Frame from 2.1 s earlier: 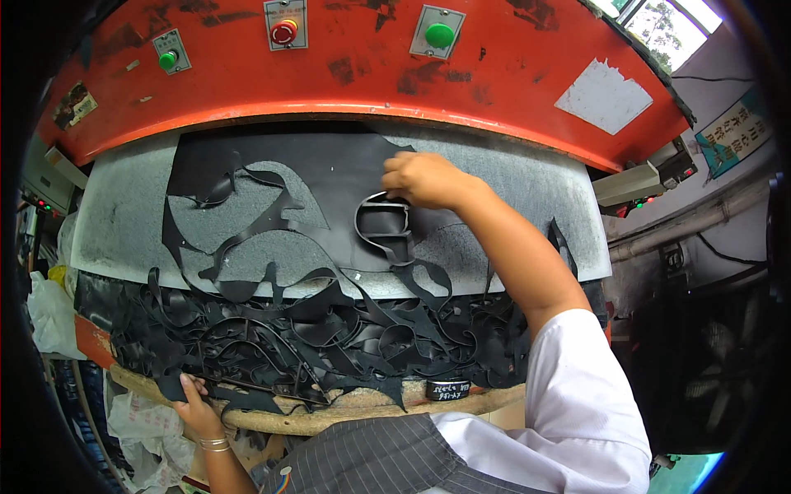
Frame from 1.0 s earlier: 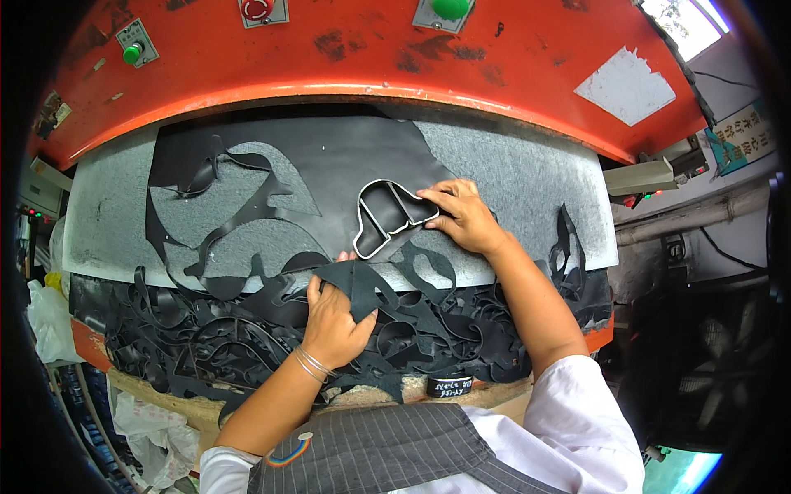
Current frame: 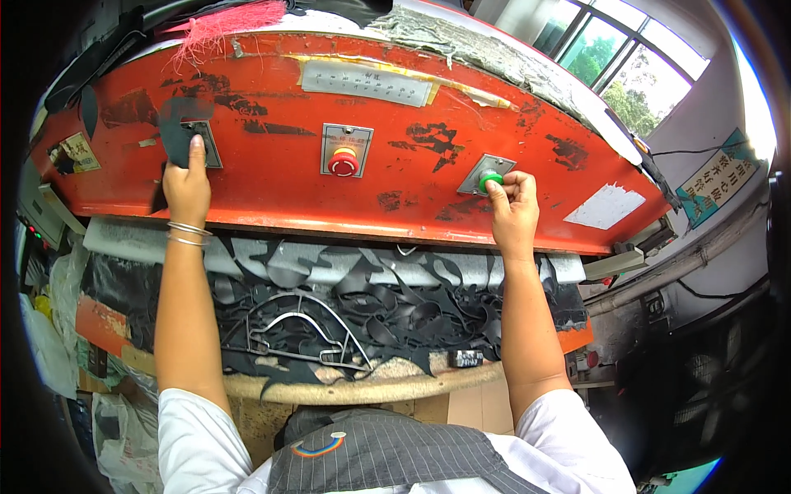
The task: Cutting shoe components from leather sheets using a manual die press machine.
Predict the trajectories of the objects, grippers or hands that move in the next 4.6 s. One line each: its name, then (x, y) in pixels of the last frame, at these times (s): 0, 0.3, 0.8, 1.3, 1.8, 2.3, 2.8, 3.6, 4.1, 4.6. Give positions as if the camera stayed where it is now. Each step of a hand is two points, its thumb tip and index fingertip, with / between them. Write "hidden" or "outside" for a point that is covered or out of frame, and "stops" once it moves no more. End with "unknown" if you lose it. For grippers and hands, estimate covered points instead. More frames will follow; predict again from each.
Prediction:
medium boot-shaped steel cutting die: (405, 248) (405, 248) (405, 248) (419, 218) (443, 197) (433, 197) (436, 198) (435, 204) (435, 208) (432, 185)
stack of cut dark leather pieces: (179, 130) (333, 362) (320, 360) (385, 241) (387, 253) (387, 246) (330, 219) (335, 365) (350, 370) (337, 362)
sliding press table with grey cutting board: (334, 290) (334, 290) (393, 282) (350, 300) (350, 300) (350, 300) (350, 300) (350, 300) (366, 274) (329, 277)
left hand: (197, 146)/(201, 166) (329, 379)/(309, 371) (357, 374)/(338, 374) (395, 258)/(387, 248) (393, 267)/(388, 253) (395, 259)/(390, 249) (338, 215)/(346, 234) (328, 374)/(314, 362) (354, 386)/(343, 378) (354, 372)/(346, 371)
right hand: (489, 184)/(501, 182) (423, 382)/(422, 351) (413, 382)/(409, 367) (400, 245)/(411, 232) (458, 219)/(461, 214) (447, 222)/(451, 215) (447, 229)/(453, 206) (406, 372)/(407, 349) (403, 382)/(401, 359) (423, 189)/(437, 187)

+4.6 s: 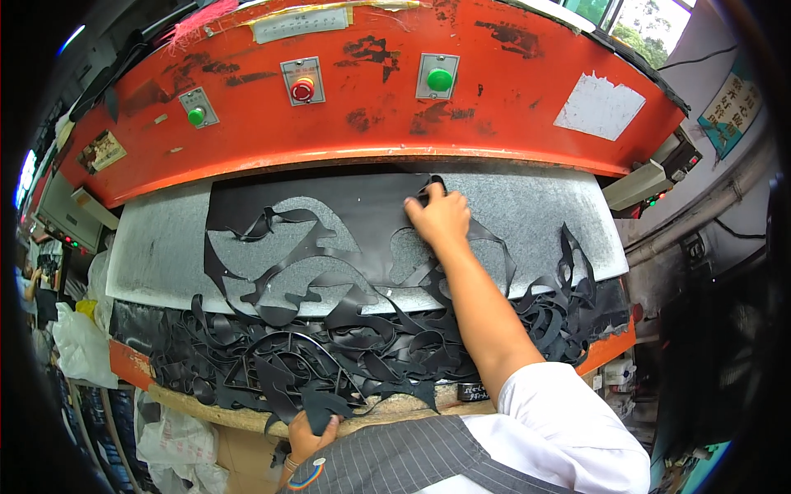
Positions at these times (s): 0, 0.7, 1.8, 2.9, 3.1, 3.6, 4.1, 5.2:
medium boot-shaped steel cutting die: (429, 191) (389, 423) (400, 379) stops
small kidney-shaped steel cutting die: (472, 391) (472, 391) (456, 397) (375, 257) (377, 262) (377, 262) (377, 262) (353, 220)
sliding press table with grey cutting board: (365, 278) (365, 278) (365, 278) (365, 278) (365, 278) (365, 278) (328, 317) (335, 304)
left hand: (337, 419)/(332, 416) (376, 430)/(353, 405) outside (218, 364)/(217, 359) (214, 319)/(214, 315) (168, 238)/(169, 252) (285, 421)/(284, 417) (282, 398)/(284, 394)
right hand: (416, 200)/(436, 192) (394, 450)/(372, 419) (457, 409)/(448, 390) (366, 289)/(371, 243) (371, 278)/(390, 229) (453, 218)/(465, 212) (371, 280)/(392, 274) (363, 247)/(364, 212)

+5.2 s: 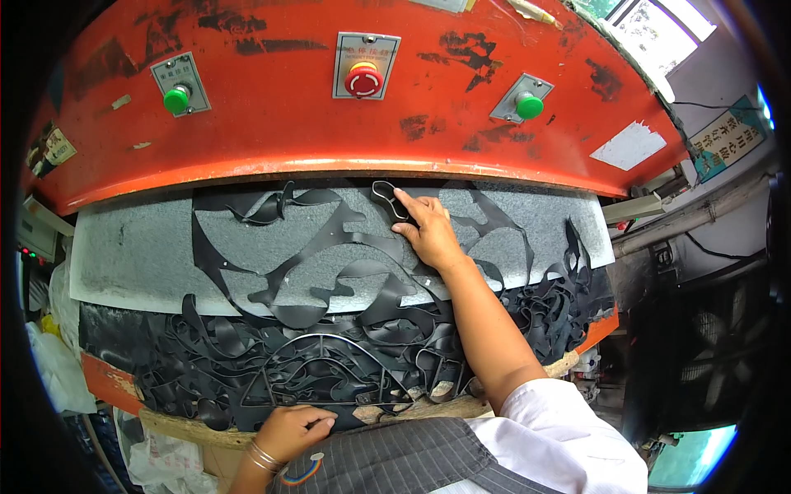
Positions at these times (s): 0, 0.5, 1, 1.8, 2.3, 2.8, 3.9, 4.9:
small kidney-shaped steel cutting die: (389, 201) (391, 232) (403, 210) (418, 183) (418, 192) hidden hidden (448, 190)
black leather sheet: (340, 235) (340, 235) (340, 235) (340, 235) (340, 235) (340, 235) (340, 235) (325, 207)
sliding press table with grey cutting board: (346, 284) (346, 284) (349, 286) (348, 284) (348, 284) (348, 284) (330, 306) (367, 264)
left hand: (330, 425)/(329, 418) (155, 174)/(154, 195) (350, 444)/(345, 435) (340, 419)/(324, 426) (328, 422)/(320, 427) (158, 151)/(155, 176) (336, 467)/(325, 456) (194, 210)/(178, 219)
right hand: (394, 232)/(397, 191) (516, 159)/(524, 157) (372, 314)/(378, 297) (412, 195)/(428, 168) (403, 226)/(426, 171) (518, 145)/(535, 145) (418, 455)/(418, 438) (441, 199)/(459, 189)

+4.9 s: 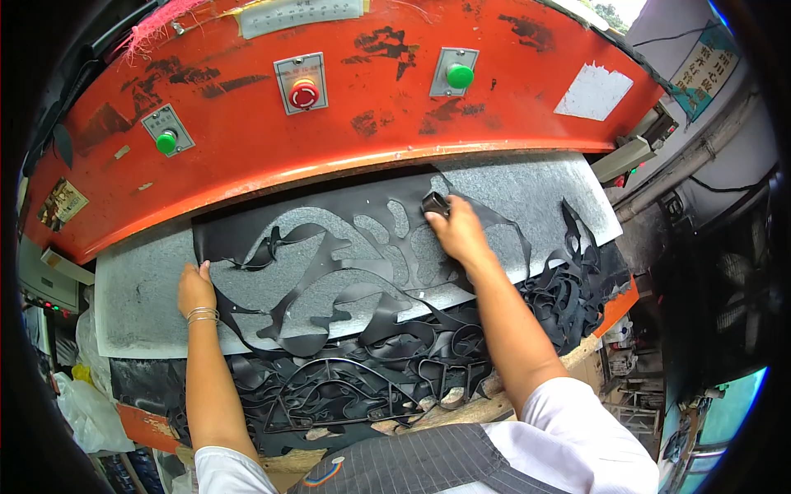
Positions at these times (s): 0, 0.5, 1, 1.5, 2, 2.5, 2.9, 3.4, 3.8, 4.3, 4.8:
small kidney-shaped steel cutting die: (435, 205) (479, 230) (480, 225) (431, 237) (430, 241) (437, 249) (437, 249) (437, 249) (447, 254) (429, 233) (434, 236)
black leather sheet: (328, 241) (332, 244) (331, 272) stops
sliding press table with grey cutting board: (365, 296) (365, 296) (365, 296) (365, 296) (365, 296) (365, 296) (365, 296) (364, 310) (370, 314) stops
left hand: (207, 262)/(194, 272) (203, 294)/(190, 305) (382, 305)/(373, 273) (450, 312)/(434, 290) (451, 301)/(435, 279) (254, 258)/(254, 256) (304, 401)/(291, 414) (397, 453)/(388, 444) (400, 443)/(390, 440) (447, 304)/(432, 280) (243, 245)/(244, 242)
right hand: (428, 215)/(446, 201) (478, 244)/(493, 237) (488, 235)/(486, 213) (442, 243)/(426, 220) (442, 242)/(430, 218) (479, 198)/(493, 162) (518, 246)/(525, 234) (469, 280)/(464, 261) (460, 249)/(448, 240) (437, 238)/(419, 209) (479, 185)/(498, 163)

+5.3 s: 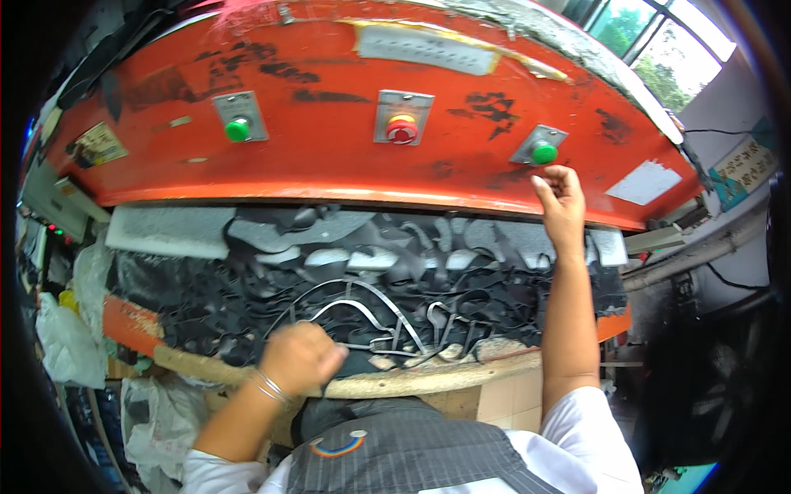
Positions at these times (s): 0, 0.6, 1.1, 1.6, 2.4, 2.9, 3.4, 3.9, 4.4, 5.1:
small kidney-shaped steel cutting die: (459, 197) (459, 197) (474, 209) (526, 260) hidden hidden hidden hidden hidden hidden
black leather sheet: (358, 232) (358, 232) (341, 198) (355, 197) stops
sliding press table with grey cutting board: (365, 278) (349, 265) stops
left hand: (337, 346)/(326, 350) (353, 389)/(341, 380) (327, 222)/(324, 202) (329, 309)/(333, 285) (287, 206)/(291, 177) (269, 254)/(275, 224) (265, 253)/(271, 229) (258, 238)/(261, 230) (259, 233)/(263, 227) (255, 231)/(259, 226)
right hand: (531, 179)/(541, 171) (474, 227)/(476, 187) (476, 217)/(478, 194) (529, 270)/(531, 250) (508, 323)/(523, 278) (299, 163)/(320, 125) (277, 210)/(294, 163) (278, 204)/(295, 157) (301, 167)/(321, 134) (397, 149)/(419, 136)

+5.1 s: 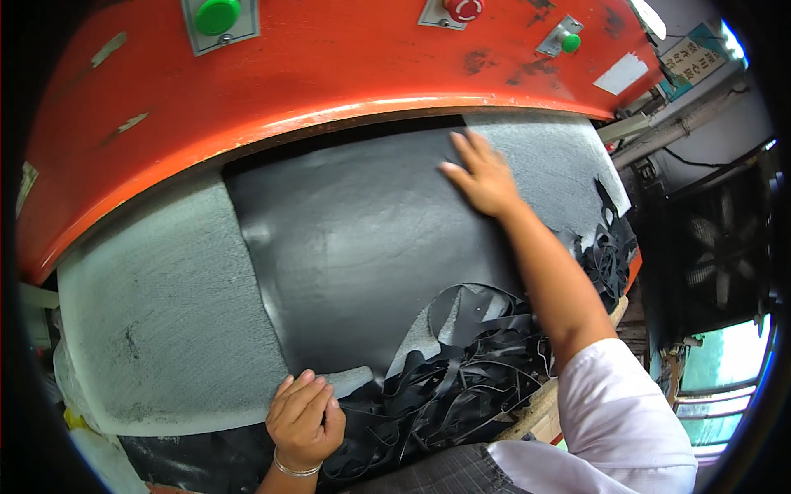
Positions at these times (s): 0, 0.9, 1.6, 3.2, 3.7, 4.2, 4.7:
large arched steel cutting die: hidden hidden hidden (449, 260) (439, 250) (434, 255) (500, 217)
left hand: (327, 401)/(327, 390) (266, 257)/(261, 266) (250, 232)/(215, 202) (433, 354)/(391, 333) (424, 314)/(378, 290) (419, 331)/(371, 305) (424, 333)/(395, 310)
right hand: (442, 169)/(458, 136) (500, 179)/(512, 155) (514, 299)/(525, 255) (516, 306)/(515, 268) (462, 243)/(442, 221) (445, 238)/(432, 227) (526, 179)/(524, 174)

